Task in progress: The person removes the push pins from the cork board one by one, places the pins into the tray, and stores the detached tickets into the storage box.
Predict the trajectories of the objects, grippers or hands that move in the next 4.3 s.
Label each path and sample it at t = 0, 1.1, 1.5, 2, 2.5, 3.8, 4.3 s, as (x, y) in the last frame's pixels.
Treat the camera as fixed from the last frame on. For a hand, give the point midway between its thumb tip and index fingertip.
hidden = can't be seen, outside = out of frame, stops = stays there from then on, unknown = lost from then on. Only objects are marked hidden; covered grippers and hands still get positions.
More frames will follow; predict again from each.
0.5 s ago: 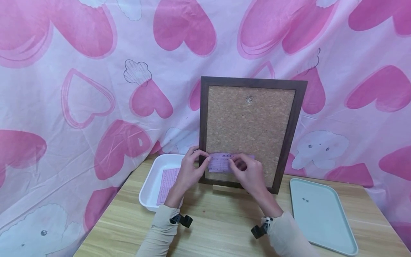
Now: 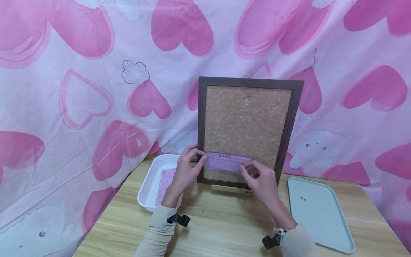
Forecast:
pink paper ticket: (227, 163) (202, 162) (197, 160) (180, 170) (168, 176) (164, 184) (167, 188)
small push pin: (241, 165) (283, 180) (292, 186) (300, 189) (299, 191) hidden hidden
left hand: (206, 157) (182, 155) (176, 153) (167, 152) (160, 153) (167, 161) (172, 167)
right hand: (244, 169) (287, 184) (297, 189) (304, 192) (304, 194) (304, 197) (304, 198)

